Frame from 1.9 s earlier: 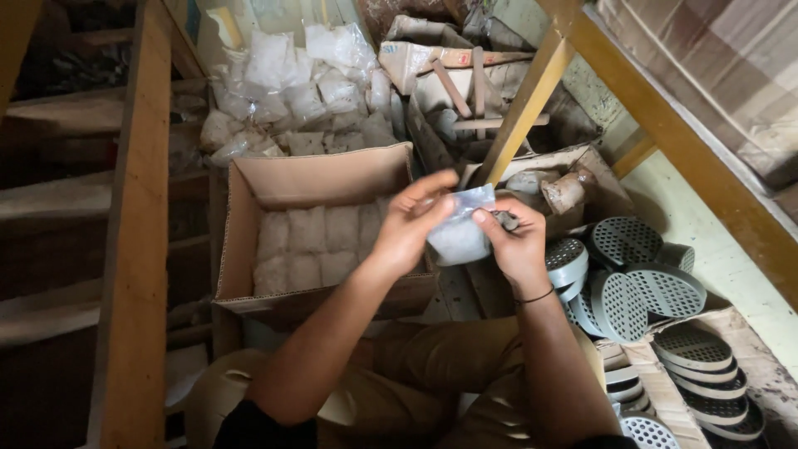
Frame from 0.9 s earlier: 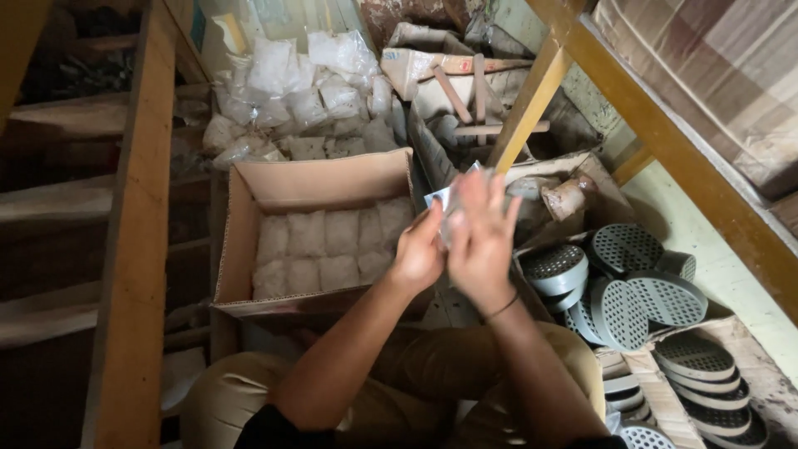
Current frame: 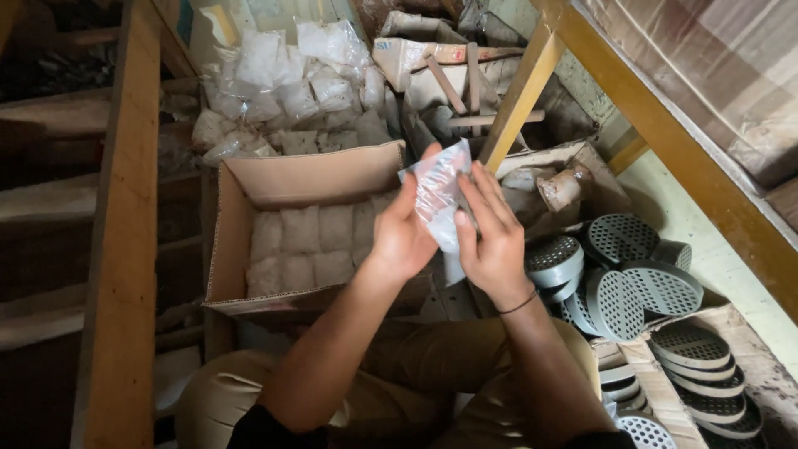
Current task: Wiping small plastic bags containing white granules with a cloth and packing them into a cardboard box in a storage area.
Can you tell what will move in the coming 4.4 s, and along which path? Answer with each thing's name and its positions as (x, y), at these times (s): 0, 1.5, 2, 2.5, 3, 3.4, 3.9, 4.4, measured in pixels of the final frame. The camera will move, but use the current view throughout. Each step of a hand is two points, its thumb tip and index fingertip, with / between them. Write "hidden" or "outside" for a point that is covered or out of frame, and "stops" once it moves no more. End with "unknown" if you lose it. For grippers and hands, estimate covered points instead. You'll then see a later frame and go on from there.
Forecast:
clear plastic bag of white granules: (443, 202) (439, 192) (417, 188) (397, 183) (406, 197) (400, 190) (409, 191) (382, 180)
grey wiping cloth: hidden (482, 252) (486, 219) (469, 230) (491, 226) (488, 224) (491, 219) (489, 235)
left hand: (410, 174)/(435, 147) (408, 205)/(428, 184) (390, 193)/(418, 189) (407, 215)/(400, 185) (420, 229)/(413, 195) (407, 219)/(401, 186) (416, 220)/(409, 191) (384, 201)/(375, 171)
right hand: (457, 211)/(460, 177) (479, 208)/(487, 196) (536, 203)/(518, 171) (469, 220)/(487, 212) (500, 204)/(508, 201) (481, 207)/(494, 199) (498, 194)/(511, 185) (494, 201)/(499, 185)

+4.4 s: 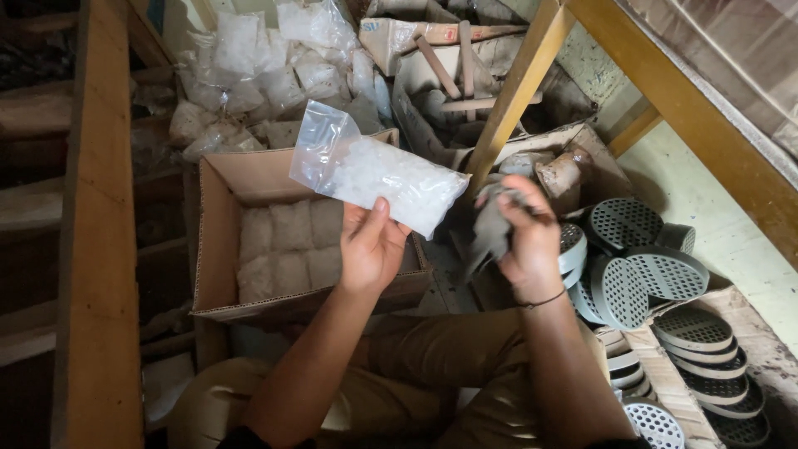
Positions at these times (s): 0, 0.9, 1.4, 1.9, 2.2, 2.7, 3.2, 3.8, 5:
clear plastic bag of white granules: (378, 175) (440, 246) (448, 247) (453, 246) (456, 245) (453, 254) (454, 244) (457, 243) (451, 251)
grey wiping cloth: (491, 228) (483, 234) (489, 234) (501, 234) (497, 216) (485, 225) (506, 217) (508, 217) (468, 207)
left hand: (380, 198)/(370, 164) (442, 216)/(449, 210) (445, 214)/(449, 213) (445, 219)/(449, 216) (447, 218)/(447, 212) (460, 230)/(462, 212) (445, 221)/(441, 203) (446, 222)/(443, 202) (452, 230)/(446, 207)
right hand: (496, 192)/(501, 175) (446, 224)/(446, 215) (449, 234)/(455, 220) (461, 225)/(461, 217) (498, 220)/(512, 159) (463, 217)/(469, 206) (537, 193)/(519, 174) (542, 191)/(527, 161) (480, 213)/(476, 190)

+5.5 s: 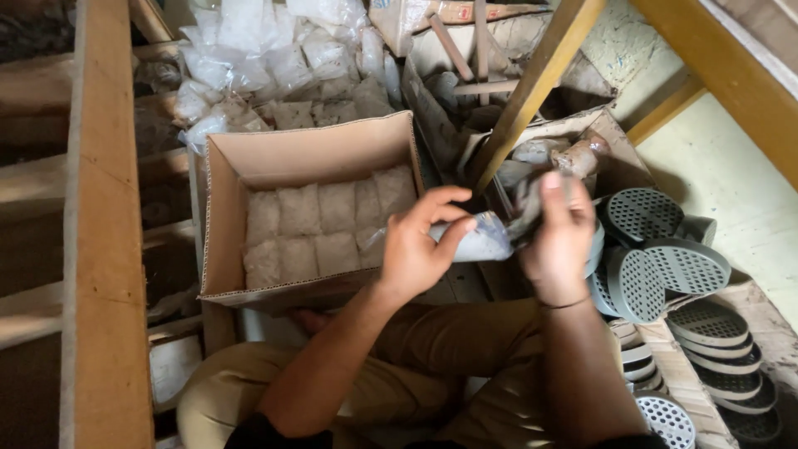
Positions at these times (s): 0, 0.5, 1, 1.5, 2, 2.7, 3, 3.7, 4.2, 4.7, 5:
clear plastic bag of white granules: (479, 239) (473, 240) (464, 193) (407, 173) (425, 186) (455, 214) (585, 191) (594, 174) stops
grey wiping cloth: (531, 206) (515, 229) (553, 227) (539, 200) (491, 223) (509, 263) (597, 273) (535, 233) (483, 199) (454, 220) (450, 218)
left hand: (468, 219)/(469, 195) (465, 216)/(479, 210) (459, 227)/(473, 264) (399, 165)/(413, 163) (405, 173)/(426, 173) (456, 176)/(450, 185) (460, 222)/(473, 205) (468, 234)/(477, 221) (354, 68)/(350, 54) (293, 72)/(295, 70) (301, 70)/(301, 68)
right hand: (545, 175)/(540, 191) (478, 232)/(485, 220) (525, 212)/(529, 209) (547, 183)/(538, 190) (489, 205)/(483, 197) (462, 234)/(464, 204) (608, 210)/(605, 186) (677, 120)/(665, 121) (461, 195)/(458, 178) (436, 219)/(427, 202) (435, 214)/(426, 205)

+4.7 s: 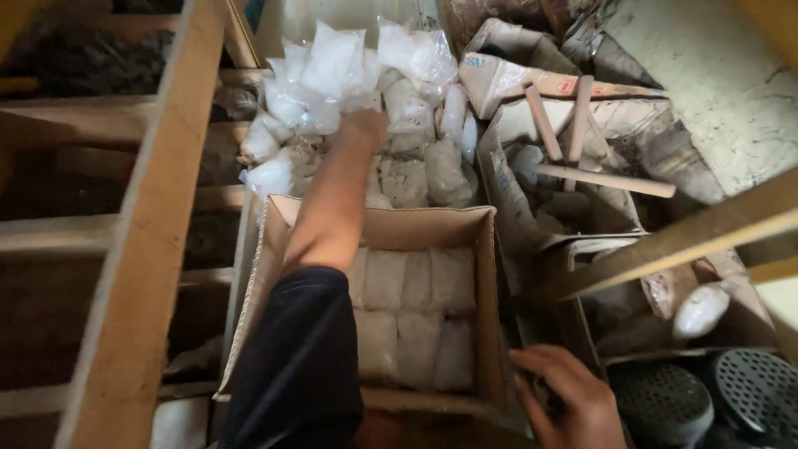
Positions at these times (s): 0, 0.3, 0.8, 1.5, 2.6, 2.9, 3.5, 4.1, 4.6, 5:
grey wiping cloth: (544, 393) (536, 381) (550, 384) (551, 378) (609, 384) (620, 435) (531, 397) (523, 393) (571, 390) (565, 390)
clear plastic bag of white granules: hidden hidden (372, 104) (417, 166) (505, 343) (518, 341) (516, 351) (521, 344) (498, 340) (497, 344)
left hand: (375, 132)/(377, 127) (384, 128)/(383, 124) (363, 69)/(362, 66) (423, 131)/(417, 133) (453, 297)/(491, 286) (480, 314)/(518, 292) (492, 354)/(537, 319) (500, 350)/(537, 314) (442, 319)/(475, 270) (450, 322)/(481, 273)
right hand: (519, 380)/(512, 356) (516, 366)/(507, 352) (528, 375)/(521, 355) (532, 366)/(525, 345) (571, 365)/(573, 340) (657, 433)/(685, 378) (543, 416)/(534, 384) (539, 415)/(532, 379) (587, 407)/(585, 368) (580, 396)/(580, 357)

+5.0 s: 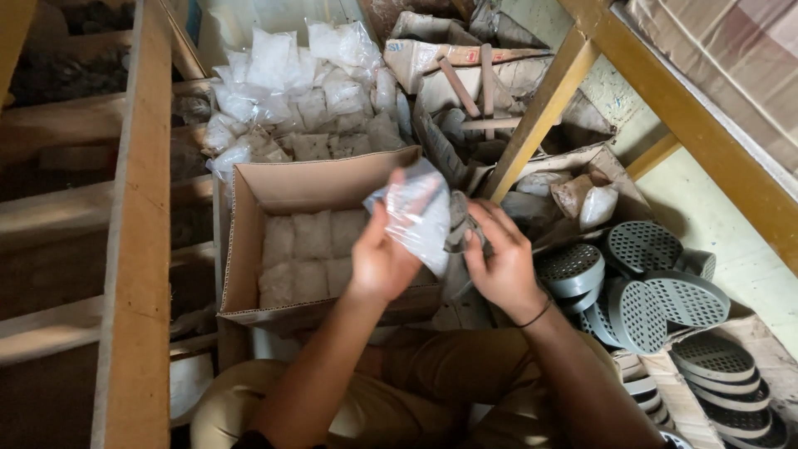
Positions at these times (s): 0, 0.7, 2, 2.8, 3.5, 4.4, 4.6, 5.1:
grey wiping cloth: (461, 227) (427, 251) (462, 245) (439, 250) (437, 243) (477, 244) (484, 245) (522, 207)
clear plastic bag of white granules: (416, 216) (417, 206) (397, 201) (382, 199) (408, 211) (475, 258) (457, 272) (429, 242)
left hand: (378, 201)/(398, 170) (398, 214)/(411, 183) (333, 189)/(346, 158) (306, 190)/(312, 157) (378, 212)/(392, 178) (445, 231)/(417, 183) (446, 219)/(443, 212) (387, 201)/(402, 180)
right hand: (471, 228)/(466, 202) (432, 249)/(420, 225) (462, 251)/(463, 226) (441, 279)/(431, 273) (438, 268)/(427, 236) (478, 235)/(475, 230) (451, 249)/(458, 248) (536, 198)/(537, 197)

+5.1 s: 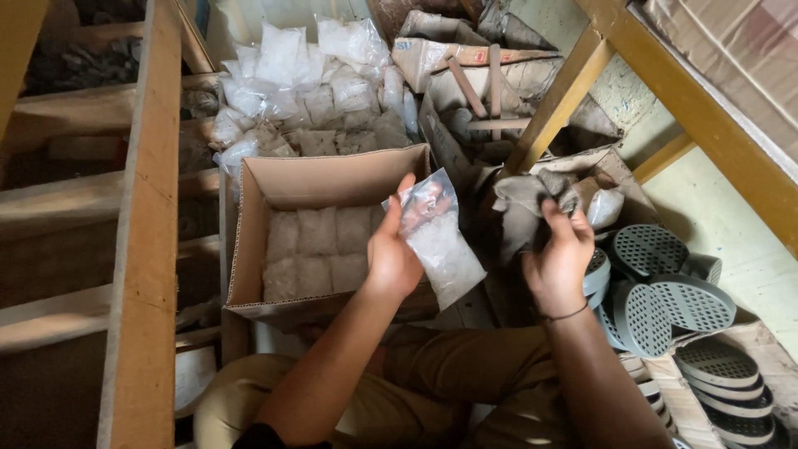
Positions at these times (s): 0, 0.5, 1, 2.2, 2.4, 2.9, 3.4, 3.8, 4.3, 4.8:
grey wiping cloth: (530, 207) (450, 220) hidden (417, 236) (408, 228) (432, 220) (459, 234) (494, 216) (433, 231) (500, 211)
clear plastic bag of white granules: (436, 239) (437, 219) (428, 223) (390, 194) (413, 197) (412, 221) (395, 212) (423, 201) (406, 192) (426, 206)
left hand: (395, 197)/(410, 177) (418, 212)/(434, 183) (413, 198)/(442, 180) (341, 180)/(352, 148) (371, 188)/(390, 163) (366, 190)/(386, 157) (323, 181)/(351, 144) (407, 196)/(437, 197) (383, 205)/(407, 210) (388, 197)/(423, 186)
right hand: (545, 198)/(546, 197) (436, 241)/(454, 188) (419, 257)/(435, 196) (420, 263)/(405, 256) (410, 251)/(398, 236) (446, 232)/(446, 196) (459, 249)/(469, 224) (484, 220)/(492, 201) (428, 256)/(419, 248) (512, 209)/(508, 199)

